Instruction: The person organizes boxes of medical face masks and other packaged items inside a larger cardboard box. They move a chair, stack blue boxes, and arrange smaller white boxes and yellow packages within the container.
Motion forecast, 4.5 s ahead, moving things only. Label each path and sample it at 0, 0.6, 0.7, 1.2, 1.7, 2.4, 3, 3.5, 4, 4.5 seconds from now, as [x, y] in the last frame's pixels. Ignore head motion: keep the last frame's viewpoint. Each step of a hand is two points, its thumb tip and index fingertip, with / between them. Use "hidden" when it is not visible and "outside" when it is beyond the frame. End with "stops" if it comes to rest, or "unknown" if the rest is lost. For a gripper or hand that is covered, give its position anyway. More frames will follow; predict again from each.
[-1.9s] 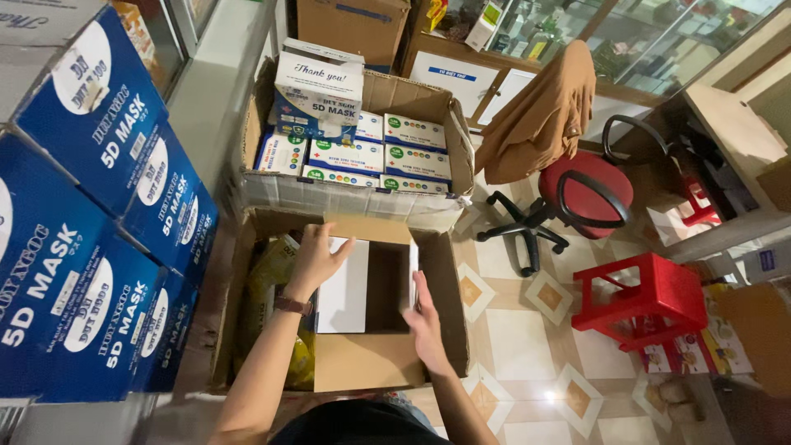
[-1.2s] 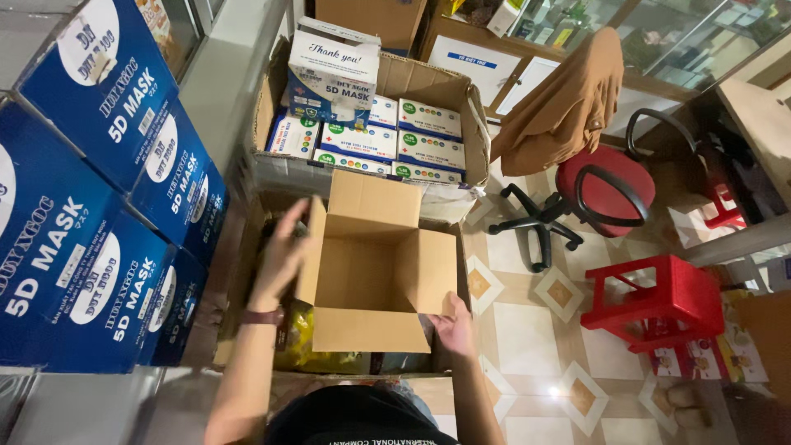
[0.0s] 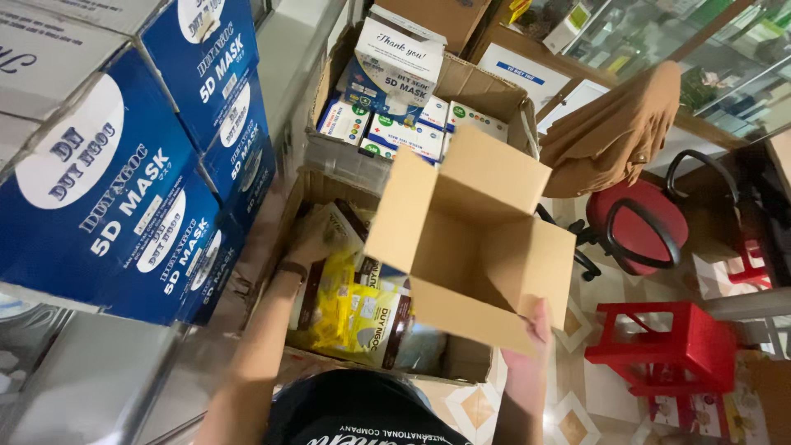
small open cardboard box: [472, 241] [488, 220] [487, 222] [496, 224] [510, 213] [506, 224] [474, 207] [426, 196] [339, 226] [335, 219]
yellow mask pack with brown edge: [334, 235] [327, 228] [335, 239] [346, 275] [359, 299] hidden hidden hidden hidden hidden
left hand: [345, 240]/[333, 204] [356, 257]/[333, 213] [363, 264]/[344, 221] [428, 299]/[426, 257] [351, 253]/[330, 223] [377, 241]/[364, 219] [393, 262]/[386, 249] [393, 268]/[371, 247] [415, 300]/[404, 270] [404, 298]/[396, 270]
right hand: [539, 310]/[525, 296] [548, 293]/[531, 295] [547, 297]/[537, 289] [561, 303]/[528, 309] [571, 297]/[538, 303] [570, 310]/[542, 327] [548, 287]/[515, 284] [501, 264]/[487, 253] [405, 261]/[392, 250] [410, 266]/[397, 262]

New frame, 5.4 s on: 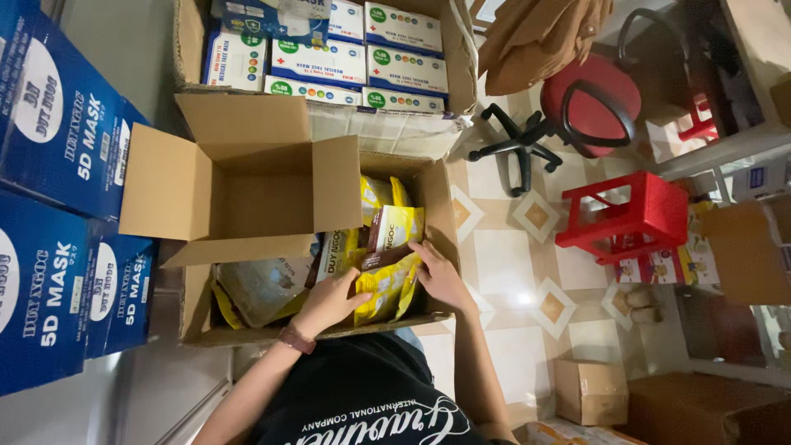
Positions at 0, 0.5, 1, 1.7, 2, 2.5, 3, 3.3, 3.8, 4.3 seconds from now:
small open cardboard box: [256, 195] [256, 195] [256, 195] [255, 222] [259, 223] [259, 229] [255, 225] [253, 222] [241, 218] [241, 218]
yellow Duy Ngoc mask pack: [386, 289] [393, 288] [393, 289] [341, 198] [275, 212] [268, 230] [261, 226] stops
yellow Duy Ngoc mask pack: hidden hidden hidden [331, 333] [331, 333] [331, 333] [331, 333] [331, 333] [380, 298] [371, 304]
left hand: [369, 294]/[356, 274] [364, 288]/[361, 282] [354, 328]/[355, 319] [276, 294]/[276, 278] [279, 309]/[278, 290] [278, 314]/[282, 294] [283, 305]/[282, 287] [285, 298]/[279, 276] [360, 309]/[349, 286] [367, 298]/[359, 295]
right hand: [420, 269]/[412, 240] [427, 260]/[432, 230] [438, 263]/[440, 214] [401, 199]/[398, 181] [306, 190]/[299, 176] [291, 209]/[295, 195] [297, 215]/[289, 202] [391, 209]/[385, 198] [411, 252]/[406, 241] [404, 271]/[397, 251]

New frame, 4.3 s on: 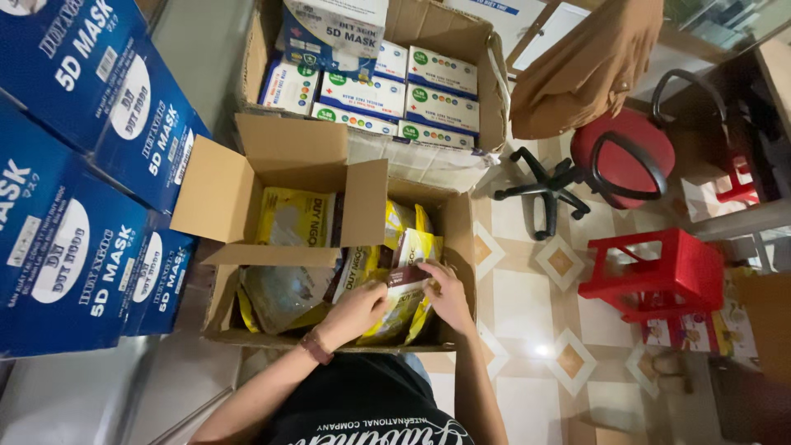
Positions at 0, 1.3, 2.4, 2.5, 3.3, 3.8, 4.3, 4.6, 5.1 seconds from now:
yellow Duy Ngoc mask pack: [397, 303] [323, 237] [302, 219] [301, 220] [310, 210] stops
yellow Duy Ngoc mask pack: hidden [383, 300] [383, 300] [383, 300] [407, 267] [419, 256] [428, 261] [457, 293] [467, 321]
left hand: [387, 302]/[379, 298] [307, 211]/[297, 170] [284, 206]/[268, 177] [285, 206]/[270, 173] [299, 230]/[299, 204] [373, 288]/[382, 269] [391, 293]/[395, 278] [405, 306]/[406, 276] [416, 301]/[409, 252]
right hand: [426, 283]/[422, 263] [361, 272]/[354, 261] [392, 255]/[383, 257] [392, 255]/[382, 257] [395, 247]/[388, 242] [452, 258]/[449, 245] [440, 277]/[440, 268] [496, 286]/[492, 277] [520, 286]/[499, 286]

